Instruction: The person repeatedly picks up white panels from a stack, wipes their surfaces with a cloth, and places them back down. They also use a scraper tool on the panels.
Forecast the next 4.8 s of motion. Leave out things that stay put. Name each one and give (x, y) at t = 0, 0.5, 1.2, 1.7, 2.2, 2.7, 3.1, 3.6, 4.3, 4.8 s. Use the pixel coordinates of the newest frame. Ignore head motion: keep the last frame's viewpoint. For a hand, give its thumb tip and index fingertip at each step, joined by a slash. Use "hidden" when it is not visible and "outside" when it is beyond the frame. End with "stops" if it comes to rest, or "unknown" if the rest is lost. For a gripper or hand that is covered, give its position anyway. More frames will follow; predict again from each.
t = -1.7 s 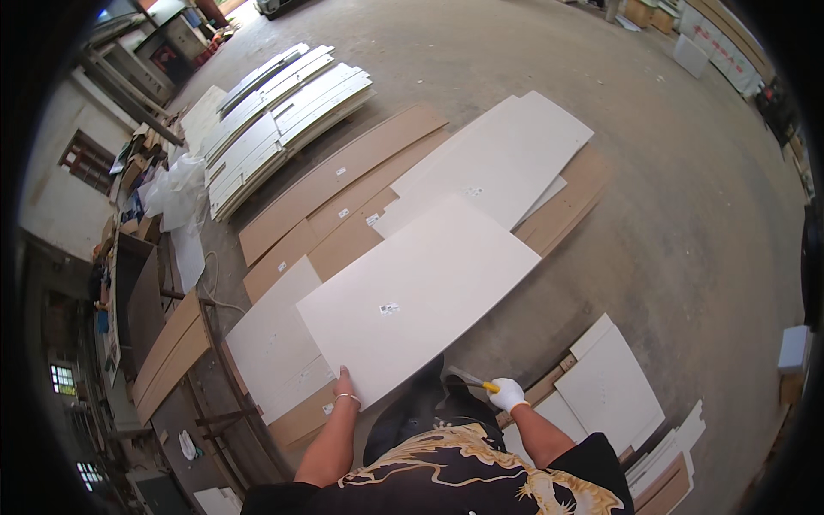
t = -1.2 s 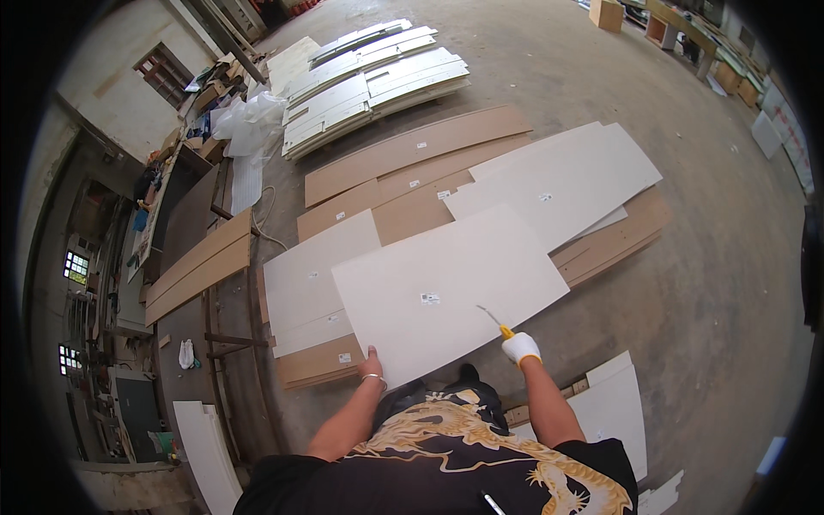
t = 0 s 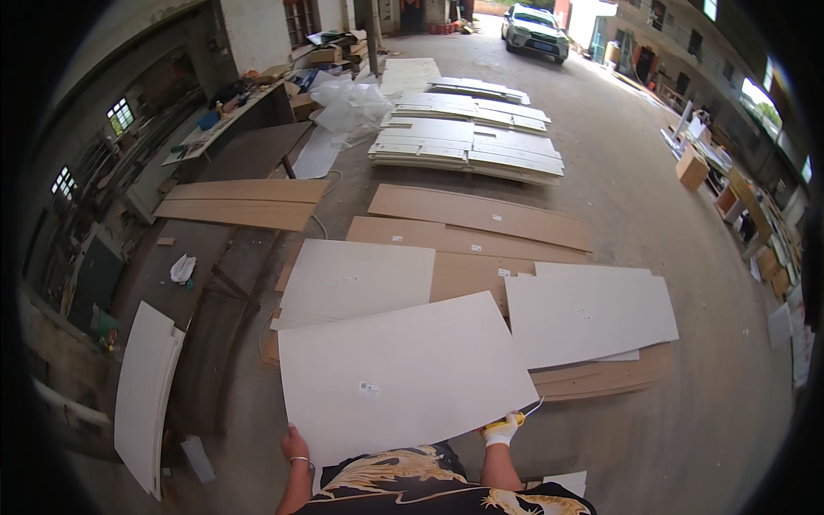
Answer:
yellow air blow gun with hose: (515, 418) (406, 354) (247, 331) (215, 322) (173, 355) (210, 392) (294, 425) (346, 461) (501, 425) (543, 423)
white panel with label: (402, 380) (273, 374) (194, 415) (161, 407) (148, 399) (151, 389) (139, 397) stops
white panel with label: (595, 315) (595, 315) (595, 315) (595, 315) (595, 315) (595, 315) (595, 315) (595, 315) (595, 315) (578, 322)
left hand: (290, 421)/(297, 436) (230, 468)/(245, 473) outside (177, 488)/(191, 492) (155, 487)/(168, 496) (171, 427)/(162, 409) (173, 391)/(166, 381) (285, 361)/(286, 361) (385, 361)/(379, 360) (491, 348)/(488, 355)
right hand: (509, 409)/(509, 402) (388, 353)/(386, 349) (240, 342)/(239, 342) (212, 338)/(211, 336) (169, 363)/(173, 363) (207, 396)/(211, 393) (287, 437)/(292, 435) (336, 457)/(337, 457) (493, 428)/(491, 437) (535, 423)/(532, 426)

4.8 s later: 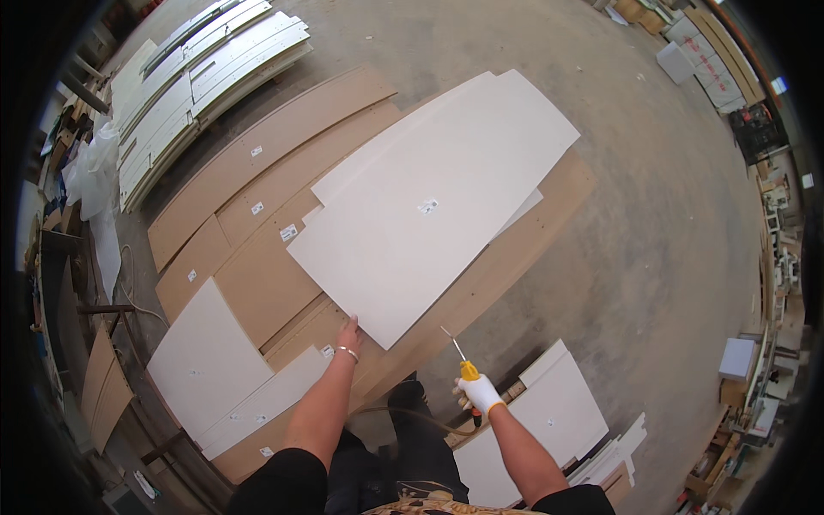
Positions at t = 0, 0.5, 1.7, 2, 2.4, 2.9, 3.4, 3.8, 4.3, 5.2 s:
yellow air blow gun with hose: (469, 371) (493, 358) (463, 352) (355, 405) (208, 474) outside outside outside outside outside
white panel with label: (427, 209) (409, 233) (282, 456) outside outside outside outside outside outside outside
left hand: (351, 316)/(356, 320) (326, 340)/(334, 350) (269, 513)/(285, 513) outside outside outside outside outside outside (259, 496)/(265, 499)
right hand: (458, 379)/(458, 382) (470, 368)/(469, 371) (446, 346)/(438, 347) (334, 404)/(331, 401) (214, 483)/(213, 480) outside outside outside outside outside

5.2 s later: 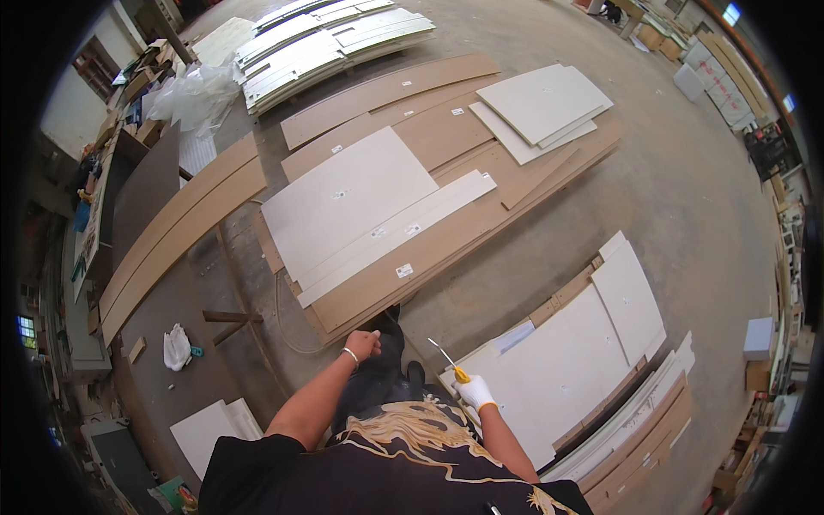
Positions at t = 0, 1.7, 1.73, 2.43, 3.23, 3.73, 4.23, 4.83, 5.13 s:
yellow air blow gun with hose: (461, 375) (428, 309) (435, 296) (488, 296) (445, 249) (451, 229) (298, 355) (255, 431) (312, 412)
shorter white panel with label: (342, 196) (351, 210) (351, 210) (376, 232) (353, 274) (322, 340) (283, 494) outside outside
left hand: (375, 332)/(377, 342) (290, 281)/(301, 295) (296, 284)/(306, 298) (324, 315)/(340, 317) (313, 372)/(326, 385) (339, 462)/(358, 453) outside outside outside
right hand: (454, 383)/(454, 386) (431, 304)/(441, 309) (433, 298)/(442, 303) (483, 303)/(481, 304) (433, 258)/(434, 256) (436, 241)/(433, 242) (296, 375)/(291, 365) (264, 446)/(257, 435) (315, 420)/(307, 417)

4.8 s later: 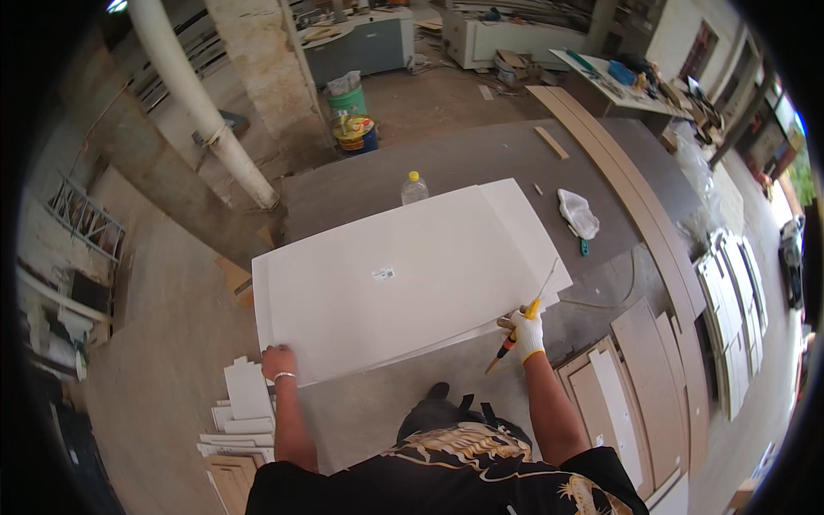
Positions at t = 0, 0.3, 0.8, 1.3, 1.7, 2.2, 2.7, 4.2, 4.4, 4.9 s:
yellow air blow gun with hose: (532, 310) (547, 381) (557, 481) outside outside outside outside (680, 490) (682, 442) (586, 332)
shorter white panel with label: (393, 277) (405, 275) (370, 249) stops
white panel with label: outside outside outside outside outside outside (664, 514) (638, 424) (601, 398) (452, 343)
left hand: (283, 344)/(279, 353) (386, 347)/(382, 326) (506, 352)/(508, 337) (613, 480)/(609, 479) (603, 496)/(599, 495) (644, 499)/(637, 498) (630, 491)/(622, 489) (500, 457)/(497, 455) (431, 453)/(437, 457) (304, 449)/(304, 450)
right hand: (513, 315)/(521, 308) (537, 381)/(540, 373) (548, 488)/(546, 483) outside outside outside outside (685, 481)/(684, 474) (682, 431)/(678, 424) (570, 330)/(571, 326)

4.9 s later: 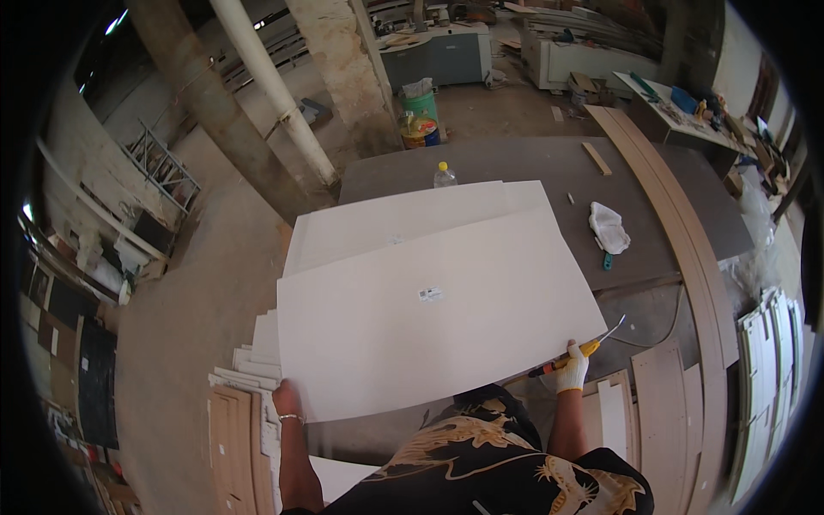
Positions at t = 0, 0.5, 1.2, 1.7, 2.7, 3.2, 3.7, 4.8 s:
yellow air blow gun with hose: (588, 348) (550, 304) (446, 404) (499, 476) outside outside outside outside
white panel with label: (431, 309) (413, 248) (428, 244) (503, 252) hidden hidden hidden hidden
left hand: (289, 384)/(289, 386) (280, 312)/(281, 321) (431, 294)/(448, 271) (485, 279)/(500, 243) (615, 487)/(616, 483) outside outside outside
right hand: (571, 341)/(575, 338) (533, 299)/(535, 303) (439, 410)/(448, 406) (492, 473)/(499, 473) outside outside outside outside

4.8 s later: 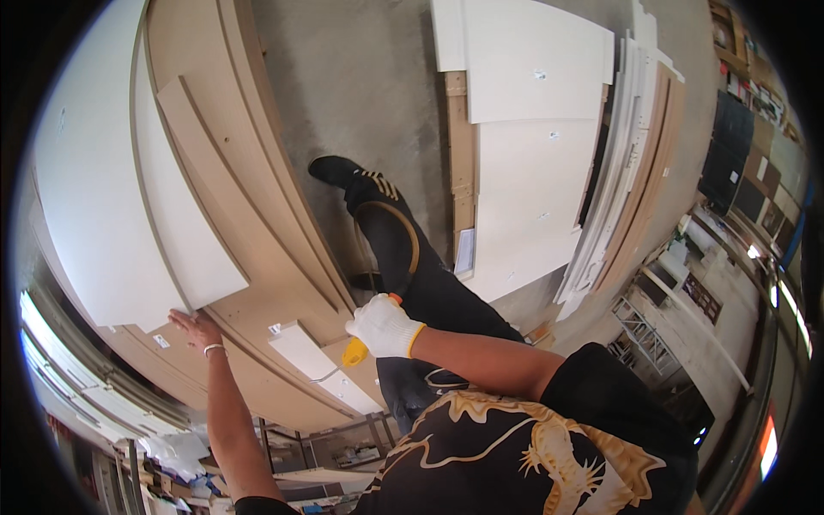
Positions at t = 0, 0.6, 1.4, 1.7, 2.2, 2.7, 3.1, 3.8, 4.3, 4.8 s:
yellow air blow gun with hose: (357, 350) (307, 321) (341, 320) (352, 312) (381, 154) (328, 102) (266, 206) (399, 460) (441, 444) (469, 439)
long white panel with label: (97, 180) (99, 179) (114, 260) (163, 334) (258, 390) (304, 374) (334, 388) (489, 442) (500, 426) (513, 429)
left hand: (193, 313)/(171, 308) (181, 297)/(194, 298) (209, 391)/(215, 377) (259, 404)/(260, 382) (363, 418)/(365, 401) (421, 420)/(436, 404) (462, 405)/(467, 387) (562, 366)/(556, 356) (575, 365)/(569, 356) (574, 378)/(573, 368)
right hand: (370, 336)/(362, 326) (322, 308)/(319, 301) (361, 319)/(355, 311) (373, 308)/(371, 299) (366, 184)/(361, 184) (306, 128)/(307, 136) (260, 235)/(267, 231) (412, 454)/(406, 451) (450, 438)/(447, 438) (474, 435)/(472, 434)

